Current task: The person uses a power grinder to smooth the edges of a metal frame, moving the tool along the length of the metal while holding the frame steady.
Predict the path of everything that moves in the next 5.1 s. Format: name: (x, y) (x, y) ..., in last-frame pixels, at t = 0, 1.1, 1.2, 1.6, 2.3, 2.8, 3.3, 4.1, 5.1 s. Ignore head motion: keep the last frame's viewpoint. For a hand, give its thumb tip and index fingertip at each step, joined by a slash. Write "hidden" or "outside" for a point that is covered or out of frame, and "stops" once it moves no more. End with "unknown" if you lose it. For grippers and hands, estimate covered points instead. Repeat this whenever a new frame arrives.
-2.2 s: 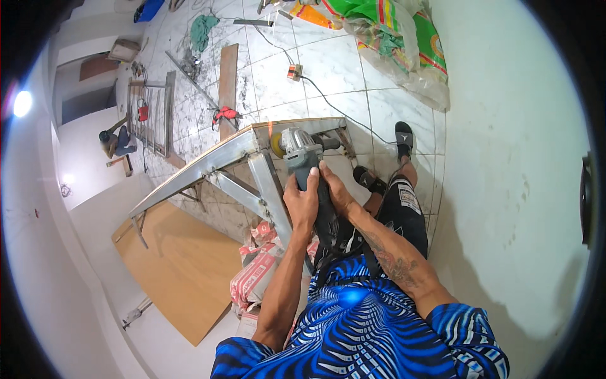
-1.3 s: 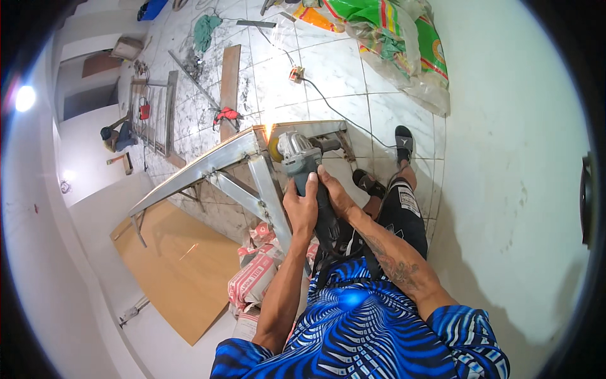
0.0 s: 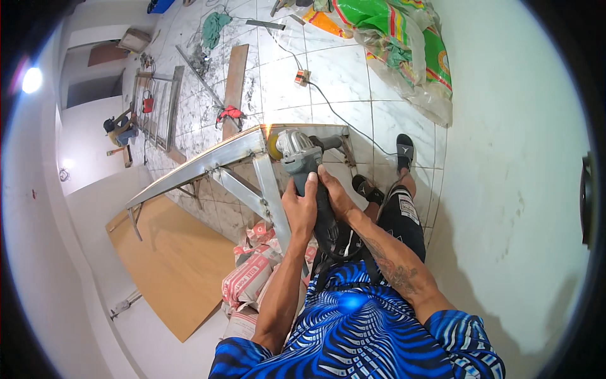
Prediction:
grey angle grinder: (304, 168) (300, 164) (301, 164) (301, 165) (302, 168) (302, 155) (297, 154) (292, 148) (298, 139)
left hand: (311, 174)/(307, 177) (308, 170)/(305, 176) (307, 170)/(306, 176) (308, 172)/(307, 176) (309, 174)/(308, 177) (307, 163)/(307, 166) (303, 163)/(302, 163) (300, 153)/(300, 157) (302, 145)/(305, 149)
right hand: (322, 166)/(302, 177) (318, 161)/(298, 172) (319, 161)/(299, 172) (320, 163)/(300, 173) (320, 163)/(301, 178) (317, 153)/(299, 167) (313, 154)/(296, 167) (310, 146)/(292, 156) (315, 137)/(298, 150)

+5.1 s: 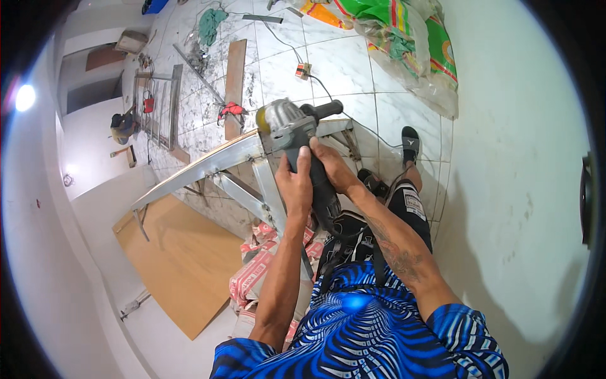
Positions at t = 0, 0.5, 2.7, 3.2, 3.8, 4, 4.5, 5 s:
grey angle grinder: (296, 141) (302, 141) (321, 111) (311, 113) (309, 118) (302, 107) stops
left hand: (301, 148)/(305, 151) (307, 147)/(315, 151) (332, 108)/(324, 109) (317, 104)/(308, 107) (314, 107)/(314, 109) (308, 97)/(308, 102) (306, 101)/(310, 104) (311, 97)/(311, 113)
right hand: (314, 139)/(298, 153) (318, 131)/(304, 152) (338, 116)/(338, 106) (324, 111)/(321, 104) (323, 109)/(323, 104) (317, 101)/(318, 100) (315, 103)/(318, 102) (319, 102)/(323, 101)

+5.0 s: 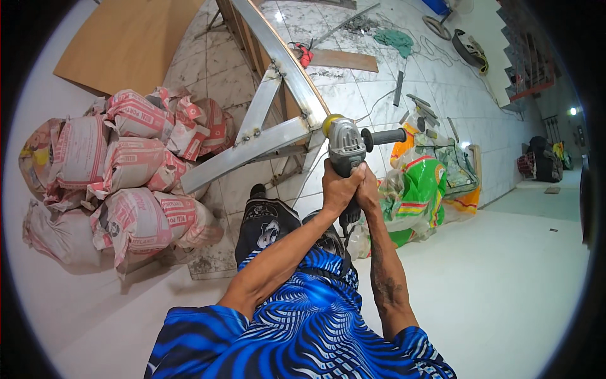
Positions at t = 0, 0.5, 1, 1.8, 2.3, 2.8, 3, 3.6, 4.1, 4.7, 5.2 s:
grey angle grinder: (347, 156) (352, 155) (352, 152) (344, 157) (341, 160) (337, 164) (332, 167) (318, 165) (317, 163) (321, 161) (332, 161)
left hand: (362, 166)/(342, 160) (364, 165)/(343, 160) (365, 163)/(343, 160) (361, 169)/(337, 162) (355, 172)/(331, 161) (352, 181)/(330, 161) (343, 183)/(329, 168) (331, 178)/(319, 167) (328, 178)/(315, 169) (330, 172)/(320, 171) (341, 169)/(332, 171)
right hand: (354, 168)/(352, 169) (360, 165)/(355, 175) (361, 164)/(354, 173) (352, 172)/(347, 174) (348, 176)/(344, 187) (346, 179)/(332, 187) (334, 183)/(323, 181) (316, 179)/(311, 174) (313, 180)/(311, 173) (319, 175)/(317, 172) (331, 173)/(327, 177)

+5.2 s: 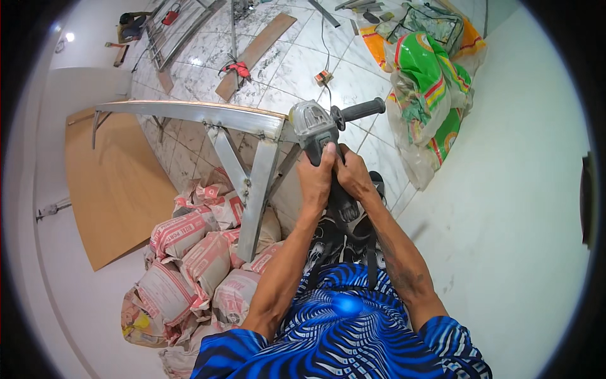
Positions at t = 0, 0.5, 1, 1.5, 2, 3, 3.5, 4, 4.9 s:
grey angle grinder: (320, 141) (314, 143) (320, 145) (321, 130) (330, 142) (299, 171) (297, 172) (334, 146) (310, 145)
left hand: (329, 144)/(329, 148) (323, 147)/(329, 152) (334, 148)/(327, 151) (335, 132)/(331, 137) (348, 147)/(328, 152) (321, 176)/(294, 174) (320, 178)/(296, 176) (347, 152)/(343, 155) (306, 151)/(325, 152)
right hand: (329, 152)/(332, 153) (326, 154)/(334, 152) (332, 155)/(325, 154) (335, 137)/(331, 143) (341, 155)/(331, 154) (309, 187)/(299, 185) (305, 190)/(298, 183) (344, 159)/(343, 158) (323, 150)/(340, 153)

